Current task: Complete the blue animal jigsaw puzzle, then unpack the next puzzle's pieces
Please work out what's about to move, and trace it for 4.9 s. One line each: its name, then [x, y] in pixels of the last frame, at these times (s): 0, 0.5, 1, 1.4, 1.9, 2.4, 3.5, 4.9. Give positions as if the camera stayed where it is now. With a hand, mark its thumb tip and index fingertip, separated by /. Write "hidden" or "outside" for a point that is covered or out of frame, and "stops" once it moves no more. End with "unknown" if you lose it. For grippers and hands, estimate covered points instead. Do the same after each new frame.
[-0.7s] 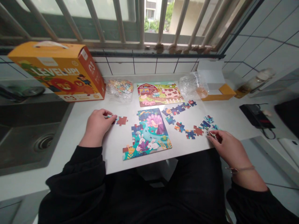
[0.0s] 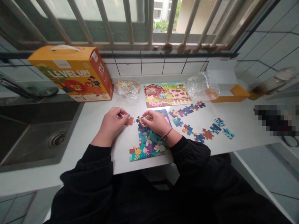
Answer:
blue and teal puzzle edge piece: [178, 122] [178, 122] [178, 122] [178, 122] [178, 122] [178, 122] [177, 122] [147, 109]
left hand: [128, 115]/[126, 116] [141, 124]/[139, 122] [141, 125]/[141, 126] [142, 125]/[142, 126] [131, 118]/[129, 115] [118, 114]/[117, 116] [120, 114]/[119, 117] [144, 108]/[147, 107]
right hand: [142, 119]/[143, 118] [143, 121]/[146, 119] [143, 121]/[145, 122] [149, 126]/[146, 125] [168, 149]/[165, 143] [197, 143]/[197, 145] [176, 125]/[180, 122] [149, 108]/[148, 109]

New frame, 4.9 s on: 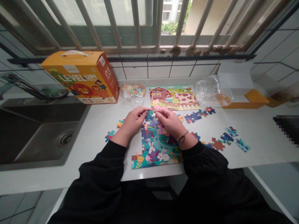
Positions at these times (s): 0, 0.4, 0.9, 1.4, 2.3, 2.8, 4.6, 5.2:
blue and teal puzzle edge piece: [151, 115] [151, 117] [147, 119] stops
left hand: [148, 113]/[152, 112] [150, 115]/[150, 113] [145, 117]/[144, 117] [145, 119]/[143, 119] [119, 113]/[121, 113] [124, 128]/[121, 122] [122, 123]/[116, 120] [123, 125]/[116, 120]
right hand: [154, 114]/[153, 114] [152, 118]/[151, 117] [156, 113]/[156, 116] [156, 114]/[156, 117] [156, 116]/[156, 119] [156, 114]/[157, 118] [168, 161]/[165, 157] [168, 161]/[165, 157]

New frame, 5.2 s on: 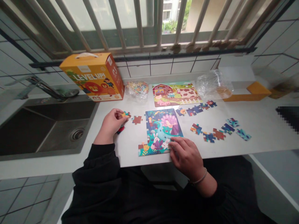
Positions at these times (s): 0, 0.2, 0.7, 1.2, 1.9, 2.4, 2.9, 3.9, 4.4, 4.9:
orange and teal puzzle piece: [126, 115] [136, 118] [143, 136] [144, 138] stops
brown puzzle piece: [137, 119] [137, 119] [137, 119] [137, 119] [139, 121] [143, 125] [128, 115] [132, 116] stops
left hand: [129, 118]/[123, 114] [136, 120]/[132, 118] [145, 137]/[143, 135] [146, 138]/[143, 137] [141, 125]/[135, 119] [144, 123]/[137, 125] [126, 113]/[123, 114] [148, 126]/[147, 126] [145, 124]/[149, 124] [145, 124]/[147, 125]
right hand: [171, 149]/[169, 145] [172, 149]/[169, 146] [173, 149]/[170, 146] [172, 149]/[170, 146] [172, 149]/[169, 146] [172, 149]/[169, 146] [173, 149]/[169, 146] [197, 131]/[198, 125] [194, 130]/[196, 125] [197, 130]/[202, 127]

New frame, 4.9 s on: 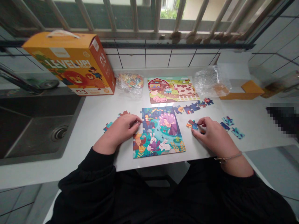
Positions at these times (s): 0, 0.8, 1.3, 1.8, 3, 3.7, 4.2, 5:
blue puzzle piece with orange patch: [193, 125] [141, 124] [138, 127] [138, 127] [138, 127] hidden hidden hidden
navy puzzle piece with yellow animal: [179, 110] [179, 110] [179, 110] [179, 110] [179, 110] [179, 110] [179, 110] [187, 107]
left hand: [139, 124]/[142, 125] [140, 123]/[140, 119] [137, 122]/[138, 123] [137, 124]/[139, 124] [142, 131]/[140, 126] [148, 129]/[143, 125] [150, 129]/[147, 125] [144, 129]/[144, 126]
right hand: [194, 129]/[199, 126] [159, 116]/[156, 113] [180, 113]/[177, 110] [180, 112]/[178, 109] [165, 132]/[161, 126] [168, 150]/[164, 136] [177, 145]/[173, 135] [186, 110]/[190, 111]

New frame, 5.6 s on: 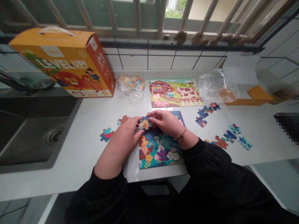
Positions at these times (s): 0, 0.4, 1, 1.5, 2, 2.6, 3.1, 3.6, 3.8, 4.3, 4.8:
navy puzzle piece with yellow animal: [145, 124] [143, 124] [143, 117] stops
left hand: [140, 131]/[143, 120] [138, 128]/[141, 116] [140, 119]/[141, 113] [142, 120]/[142, 115] [141, 119]/[141, 116] [142, 119]/[141, 114] [142, 119]/[145, 116] stops
right hand: [148, 120]/[146, 119] [149, 120]/[144, 119] [155, 115]/[152, 114] [151, 121]/[146, 119] [150, 122]/[142, 118] [152, 120]/[146, 120] [153, 119]/[147, 121] [152, 121]/[145, 120] [152, 121]/[144, 120] [149, 125]/[143, 121] [174, 128]/[169, 123]

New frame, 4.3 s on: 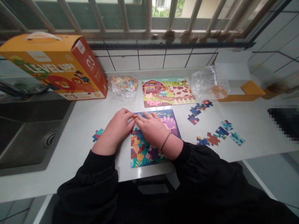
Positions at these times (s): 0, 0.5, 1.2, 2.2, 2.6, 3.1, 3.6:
dark blue puzzle piece with yellow and red tips: [202, 141] [202, 141] [202, 141] [203, 140] [177, 123] [138, 125] [137, 129]
left hand: [135, 120]/[137, 119] [135, 120]/[137, 118] [125, 116]/[129, 113] [116, 122]/[117, 122] [120, 124]/[123, 123] [129, 130]/[132, 124] [131, 133]/[133, 131]
right hand: [141, 125]/[136, 121] [166, 127]/[161, 122] [219, 135]/[216, 128] [205, 142]/[211, 143] [177, 125]/[181, 123] [141, 121]/[139, 120] [140, 130]/[138, 126]

